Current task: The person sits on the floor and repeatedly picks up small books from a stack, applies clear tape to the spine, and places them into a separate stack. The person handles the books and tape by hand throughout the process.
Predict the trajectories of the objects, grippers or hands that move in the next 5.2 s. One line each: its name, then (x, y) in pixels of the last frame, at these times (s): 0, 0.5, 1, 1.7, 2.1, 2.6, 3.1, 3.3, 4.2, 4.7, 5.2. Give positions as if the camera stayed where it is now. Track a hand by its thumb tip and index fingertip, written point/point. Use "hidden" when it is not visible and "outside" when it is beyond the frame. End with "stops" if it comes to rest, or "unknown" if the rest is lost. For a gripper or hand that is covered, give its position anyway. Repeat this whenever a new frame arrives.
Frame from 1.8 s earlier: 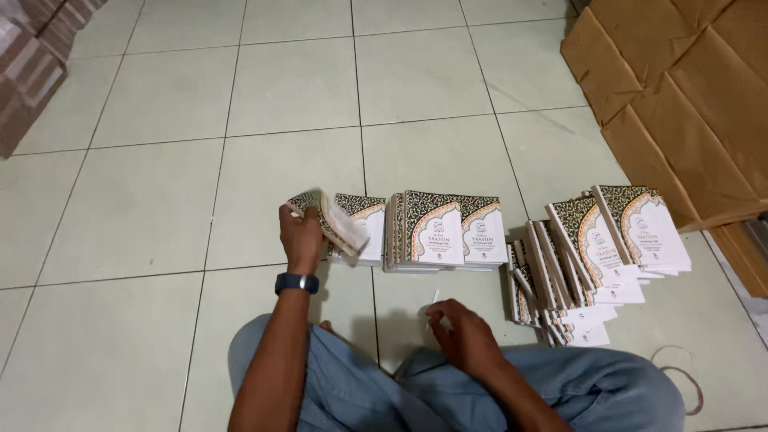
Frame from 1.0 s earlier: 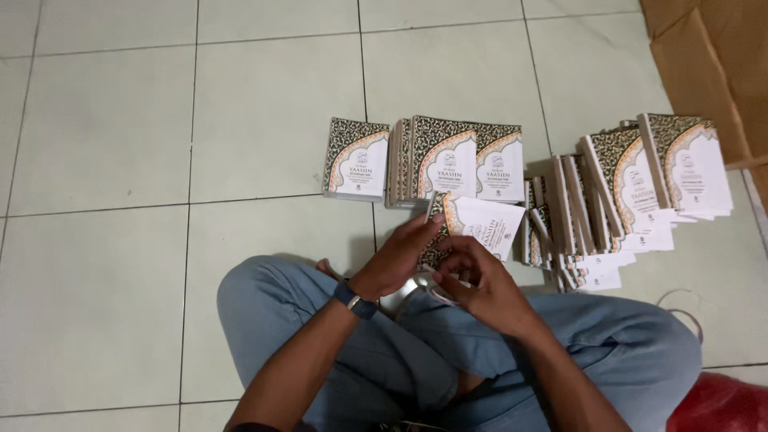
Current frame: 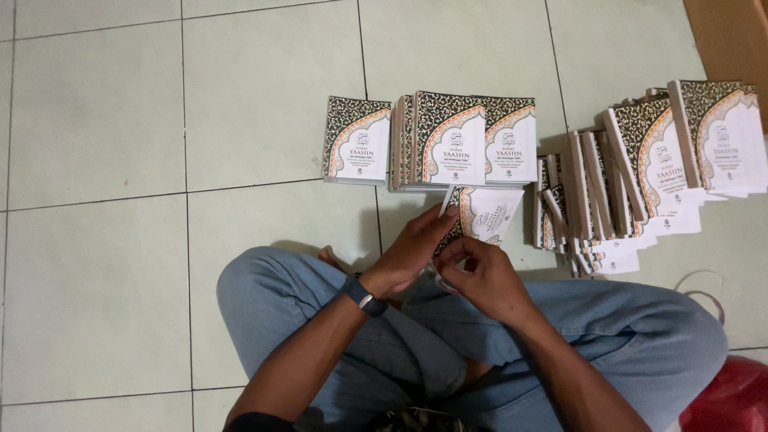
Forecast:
small Yaasiin book with patterned cover: (476, 221) (473, 218) (476, 221) (457, 211) (433, 188) (428, 183) (434, 184) (433, 183) (443, 174) stops
thin roll of tape: (449, 281) (450, 280) (454, 279) (468, 284) (478, 286) (484, 286) (484, 284) (484, 285) (477, 276) (481, 275) (481, 260)
left hand: (458, 203)/(465, 194) (450, 202)/(453, 193) (454, 210)/(458, 196) (421, 239)/(431, 182) (390, 211)/(394, 156) (377, 211)/(382, 155) (378, 213)/(383, 156) (376, 212)/(381, 156) (383, 192)/(348, 152) (466, 238)/(446, 201) (470, 241)/(441, 199)
right hand: (442, 264)/(439, 257) (439, 261)/(438, 256) (443, 254)/(438, 254) (456, 257)/(448, 245) (461, 255)/(454, 258) (471, 250)/(460, 243) (469, 250)/(462, 245) (468, 250)/(461, 245) (479, 253)/(471, 249) (475, 247)/(466, 245) (478, 248)/(468, 240)

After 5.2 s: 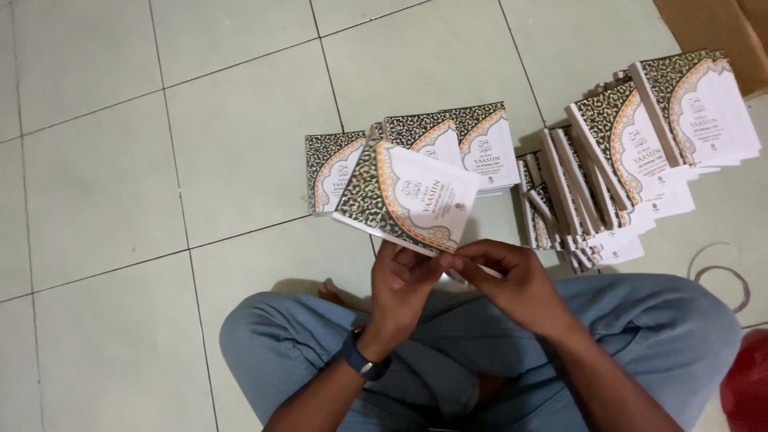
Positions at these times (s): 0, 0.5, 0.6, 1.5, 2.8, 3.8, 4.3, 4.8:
small Yaasiin book with patterned cover: (408, 199) (397, 191) (410, 189) (478, 235) stops
small Yaasiin book with patterned cover: (331, 169) (331, 169) (331, 169) (331, 169) (379, 218) (453, 242) (445, 250) (452, 241)
thin roll of tape: (463, 276) (501, 247) (464, 273) (483, 321) (441, 286) (451, 276) (461, 271) (469, 271)
left hand: (450, 258)/(416, 220) (438, 256)/(404, 217) (440, 252)/(416, 216) (458, 254)/(448, 268) (388, 243)/(348, 208) (431, 260)/(432, 255) (427, 254)/(431, 247) (429, 256)/(433, 246)
right hand: (458, 265)/(448, 258) (480, 236)/(472, 232) (452, 269)/(445, 261) (460, 329)/(457, 334) (440, 290)/(424, 269) (438, 286)/(433, 245) (447, 269)/(464, 230) (453, 257)/(447, 254)

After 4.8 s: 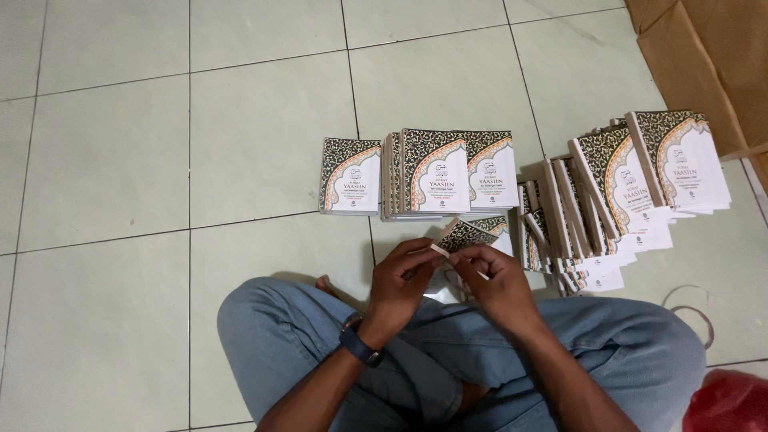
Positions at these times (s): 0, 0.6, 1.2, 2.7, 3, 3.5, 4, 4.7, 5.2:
small Yaasiin book with patterned cover: (460, 244) (452, 261) (421, 282) (466, 254) (467, 256) (465, 258) (441, 251) (443, 269) (450, 270)
thin roll of tape: (469, 276) (492, 268) (471, 271) (459, 318) (456, 311) (458, 311) (466, 302) (481, 291) (488, 288)
left hand: (435, 256)/(440, 247) (423, 299)/(449, 237) (409, 267)/(410, 243) (426, 257)/(433, 241) (427, 259)/(434, 242) (430, 258)/(436, 242) (413, 256)/(422, 231) (442, 270)/(446, 254) (443, 270)/(445, 261)
right hand: (456, 261)/(450, 258) (485, 258)/(487, 250) (480, 267)/(469, 269) (442, 302)/(439, 301) (435, 305)/(435, 304) (436, 303)/(436, 304) (448, 294)/(448, 292) (457, 288)/(457, 288) (464, 285)/(462, 284)

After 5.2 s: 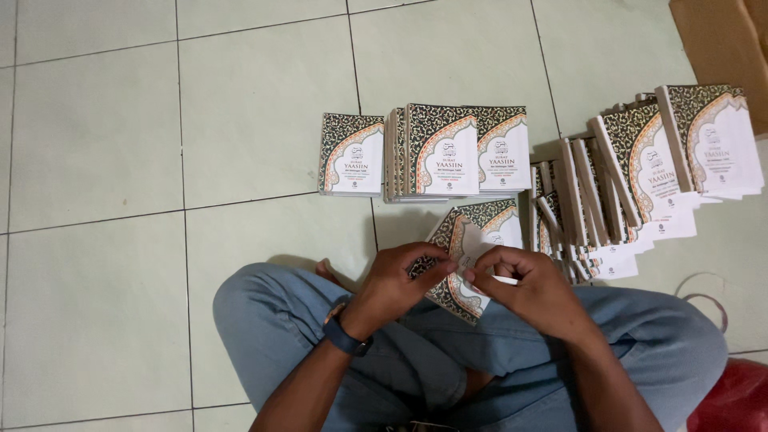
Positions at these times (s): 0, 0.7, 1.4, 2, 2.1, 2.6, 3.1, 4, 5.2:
small Yaasiin book with patterned cover: (458, 264) (462, 233) (478, 244) (477, 241) (478, 242) (483, 246) (482, 247) (467, 239) (449, 234)
thin roll of tape: (498, 281) (477, 297) (462, 301) (462, 299) (463, 301) (466, 301) (468, 296) (464, 290) (465, 304)
left hand: (450, 261)/(453, 252) (421, 238)/(417, 198) (428, 241)/(430, 203) (434, 241)/(441, 217) (436, 242)/(441, 219) (440, 243)/(449, 221) (445, 253)/(457, 225) (427, 240)/(434, 223) (419, 273)/(422, 203)
right hand: (472, 277)/(471, 276) (457, 286)/(457, 286) (440, 290)/(439, 292) (440, 287)/(443, 290) (442, 290)/(445, 292) (436, 287)/(446, 294) (440, 287)/(450, 291) (438, 281)/(445, 284) (444, 285)/(434, 290)

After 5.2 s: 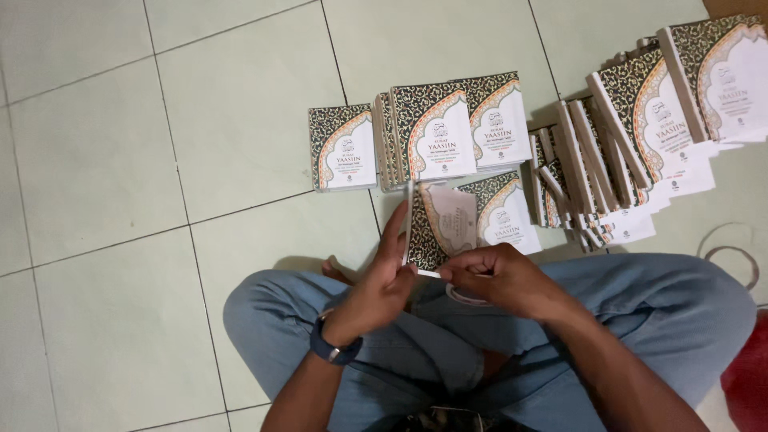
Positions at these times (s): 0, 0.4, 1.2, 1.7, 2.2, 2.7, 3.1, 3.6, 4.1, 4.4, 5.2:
small Yaasiin book with patterned cover: (442, 224) (401, 203) (417, 212) (423, 212) (425, 210) (414, 214) (409, 215) (411, 216) (394, 219) (395, 216) (401, 200)
thin roll of tape: (469, 292) (497, 281) (509, 284) (507, 282) (506, 280) (496, 290) (492, 289) (490, 284) (485, 285) (482, 288) (487, 258)
left hand: (416, 267)/(409, 195) (374, 255)/(354, 183) (378, 261)/(353, 187) (380, 260)/(353, 185) (379, 261)/(348, 182) (368, 262)/(339, 180) (361, 262)/(335, 180) (364, 262)/(367, 208) (367, 270)/(362, 212) (351, 262)/(336, 185) (446, 247)/(419, 219)
right hand: (446, 275)/(437, 280) (475, 261)/(463, 249) (483, 260)/(485, 246) (482, 260)/(495, 254) (481, 261)/(494, 255) (480, 266)/(506, 281) (485, 264)/(496, 281) (477, 272)/(503, 279) (477, 268)/(503, 279) (481, 266)/(495, 280) (466, 249)/(458, 240)

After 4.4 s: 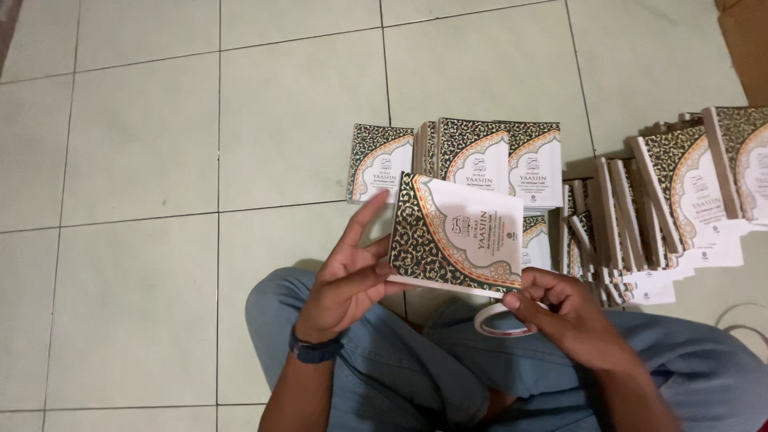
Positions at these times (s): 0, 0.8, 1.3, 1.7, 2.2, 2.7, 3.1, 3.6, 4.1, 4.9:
small Yaasiin book with patterned cover: (456, 234) (446, 220) (443, 219) (433, 219) (532, 285) (517, 259) stops
thin roll of tape: (505, 320) (513, 292) (513, 296) (502, 294) (628, 262) (619, 274) (531, 316) (533, 398) (521, 347) (535, 270)
left hand: (392, 272)/(386, 198) (474, 275)/(451, 243) (479, 278)/(443, 228) (473, 278)/(438, 230) (513, 335)/(513, 291) (513, 283)/(498, 272) (536, 339)/(506, 270) (527, 431)/(487, 324) (519, 360)/(522, 340) (391, 134)/(352, 120)
right hand: (507, 299)/(520, 315) (494, 280)/(487, 270) (488, 284)/(481, 276) (489, 281)/(488, 274) (619, 247)/(615, 239) (609, 259)/(600, 241) (542, 319)/(524, 278) (521, 397)/(526, 326) (518, 331)/(514, 316) (552, 260)/(550, 259)

